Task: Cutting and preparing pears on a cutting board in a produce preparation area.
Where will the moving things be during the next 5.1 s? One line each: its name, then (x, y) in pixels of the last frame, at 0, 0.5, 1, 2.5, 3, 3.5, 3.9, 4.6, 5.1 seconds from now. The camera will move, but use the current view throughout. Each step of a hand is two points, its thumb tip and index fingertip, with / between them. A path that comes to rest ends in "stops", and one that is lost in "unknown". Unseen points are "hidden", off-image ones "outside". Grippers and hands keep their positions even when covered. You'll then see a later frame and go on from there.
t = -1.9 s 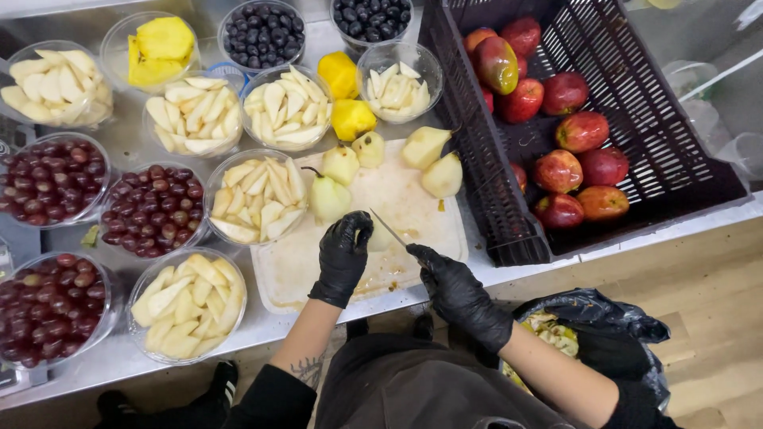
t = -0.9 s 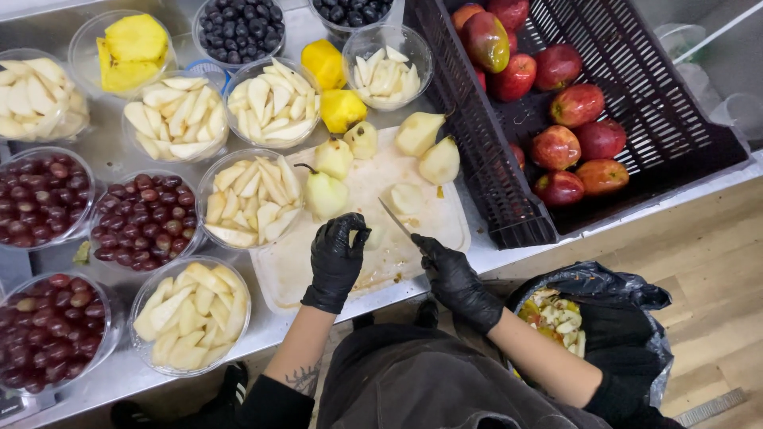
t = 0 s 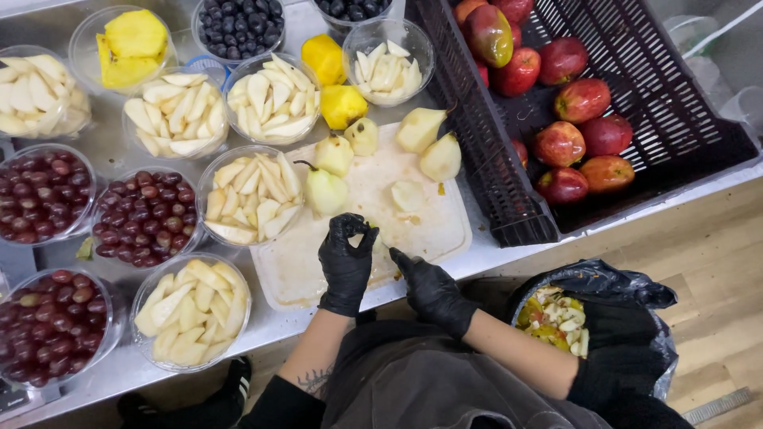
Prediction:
small kitchen knife: (389, 248) (404, 218) (386, 243) hidden hidden hidden (422, 223) (374, 268) (414, 281)
peeled pear center with core: (371, 235) (348, 236) (336, 226) hidden hidden hidden hidden hidden hidden
left hand: (375, 227)/(359, 222) (350, 234)/(329, 228) (340, 228)/(323, 224) unknown
right hand: (413, 282)/(395, 248) (435, 258)/(414, 227) (431, 272)/(401, 245) unknown

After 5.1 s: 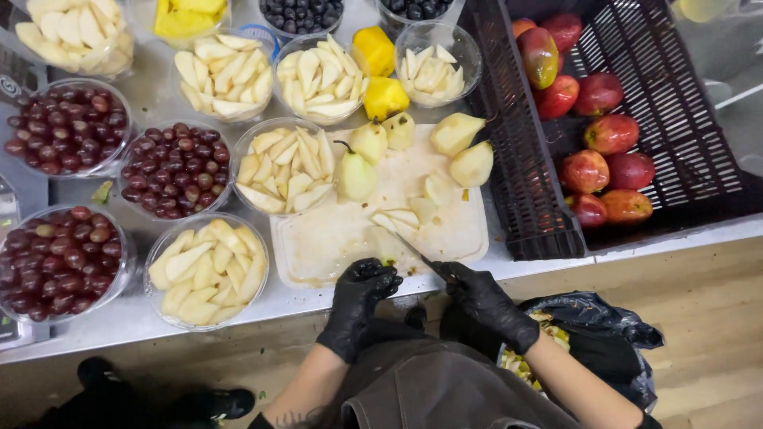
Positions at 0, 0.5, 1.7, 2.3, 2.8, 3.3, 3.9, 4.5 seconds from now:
small kitchen knife: (421, 256) (560, 232) outside outside (489, 258) (405, 243) (395, 249) (447, 260)
bunch of pear slices: (396, 222) (396, 222) (396, 222) (396, 222) (396, 222) (396, 222) (396, 222) (386, 236)
left hand: (385, 277)/(379, 264) (560, 363)/(581, 363) unknown
right hand: (451, 287)/(438, 262) (576, 301)/(579, 262) outside (736, 298)/outside (493, 316)/(496, 271) (440, 283)/(422, 248) (434, 289)/(406, 254) (475, 306)/(460, 268)

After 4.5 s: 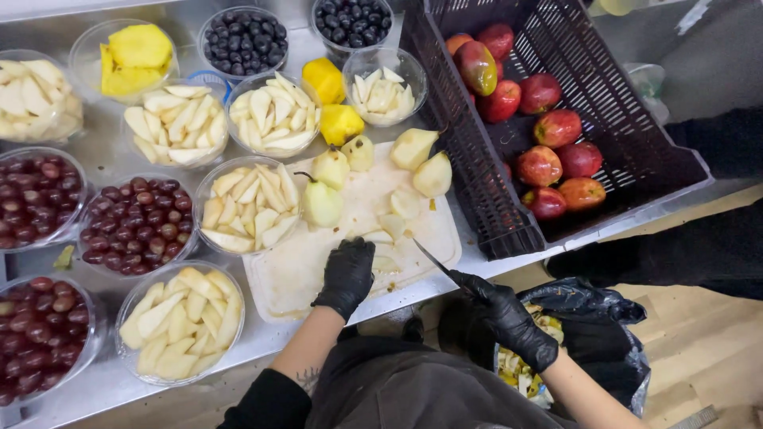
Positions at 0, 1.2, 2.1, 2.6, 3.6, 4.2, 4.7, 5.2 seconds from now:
small kitchen knife: (441, 267) (460, 271) (395, 257) (379, 254) (462, 270) (476, 263) (461, 269) (430, 256)
small peeled pear chunk: (392, 224) (392, 224) (392, 224) (392, 224) (392, 224) (392, 224) (404, 222) (385, 245)
bunch of pear slices: (380, 250) (382, 230) (373, 248) (375, 240) (380, 219) (393, 97) hidden hidden
left hand: (367, 270)/(370, 255) (373, 238)/(376, 216) (372, 267)/(355, 260) (374, 261)/(359, 254) (378, 231)/(371, 215) (387, 125)/(393, 106) (402, 234)/(406, 208) (393, 263)/(371, 237)
right hand: (474, 310)/(455, 274) (482, 316)/(478, 281) (426, 294)/(409, 265) (400, 312)/(391, 259) (487, 317)/(477, 283) (491, 311)/(491, 278) (481, 312)/(474, 284) (454, 293)/(443, 264)

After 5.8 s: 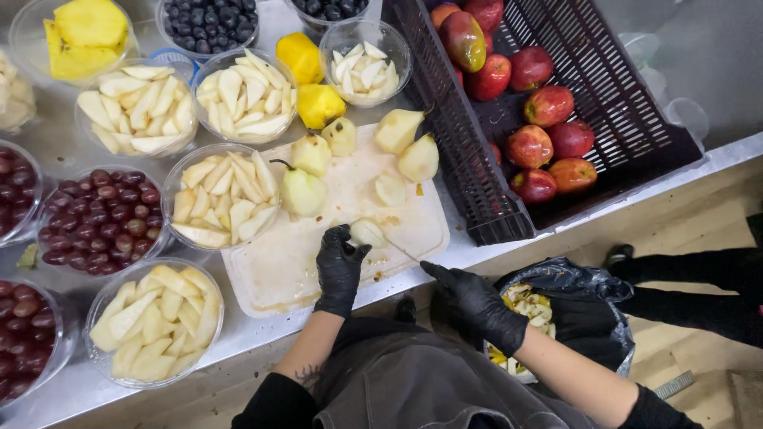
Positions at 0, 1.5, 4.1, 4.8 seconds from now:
small kitchen knife: (410, 256) (433, 262) hidden (386, 228)
rounded peeled pear chunk: (390, 189) (390, 189) hidden (371, 229)
small peeled pear chunk: (366, 234) (349, 180) hidden hidden
left hand: (367, 246)/(348, 230) (364, 188)/(349, 165) (383, 222)/(376, 191) (368, 242)/(351, 214)
right hand: (443, 299)/(423, 265) (453, 305)/(446, 273) unknown

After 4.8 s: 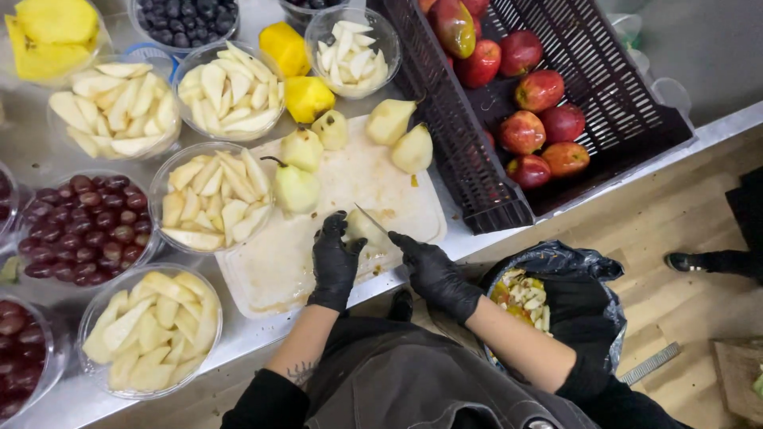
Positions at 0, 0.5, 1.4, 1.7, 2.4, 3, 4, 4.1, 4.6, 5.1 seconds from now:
small kitchen knife: (380, 228) (376, 232) (373, 242) (374, 247) (406, 268) (398, 258) (376, 224) (379, 212) (411, 118) (468, 175)
rounded peeled pear chunk: (365, 229) (365, 226) (367, 223) (361, 225) (370, 231) (363, 232) (351, 216) (354, 205) (373, 120) (354, 50)
left hand: (363, 242)/(343, 214) (362, 243)/(343, 216) (357, 244)/(339, 218) (355, 243)/(335, 216) (356, 245)/(368, 214) (366, 249)/(354, 214) (366, 229)/(350, 204) (368, 219)/(354, 197) (372, 95)/(376, 87) (351, 25)/(335, 15)
right hand: (409, 266)/(392, 233) (405, 275)/(389, 236) (402, 287)/(385, 246) (399, 291)/(386, 253) (422, 293)/(413, 278) (411, 283)/(403, 264) (392, 250)/(384, 234) (393, 242)/(386, 221) (426, 154)/(424, 125) (473, 215)/(476, 187)

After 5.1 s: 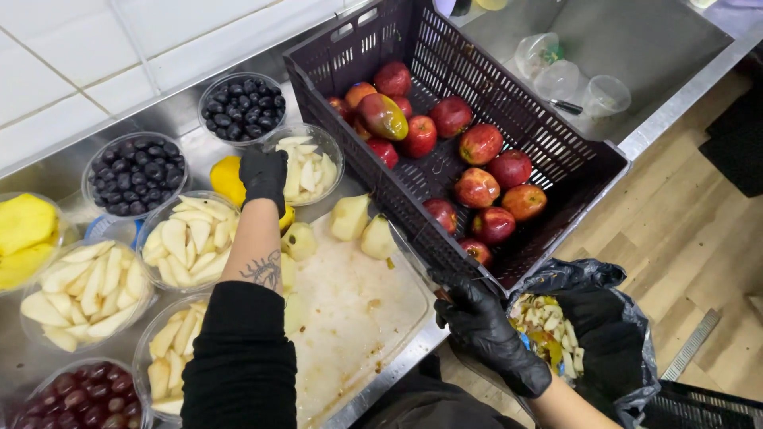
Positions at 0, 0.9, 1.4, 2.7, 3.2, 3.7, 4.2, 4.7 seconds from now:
small kitchen knife: (422, 271) (455, 304) (465, 317) (383, 331) (392, 320) (391, 333) (373, 345) (370, 341)
whole peeled pear: (377, 238) (377, 238) (383, 238) (362, 316) (343, 327) (351, 332) stops
left hand: (281, 152)/(263, 148) (294, 194)/(286, 197) (387, 223)/(389, 215) (365, 321)/(344, 320) (339, 333)/(331, 323) (341, 342)/(353, 318) (345, 342)/(342, 324) (344, 342)/(339, 328)
right hand: (440, 309)/(433, 280) (485, 351)/(474, 319) (497, 366)/(482, 328) (416, 365)/(391, 330) (433, 352)/(404, 324) (434, 368)/(398, 336) (407, 373)/(382, 346) (406, 374)/(379, 340)

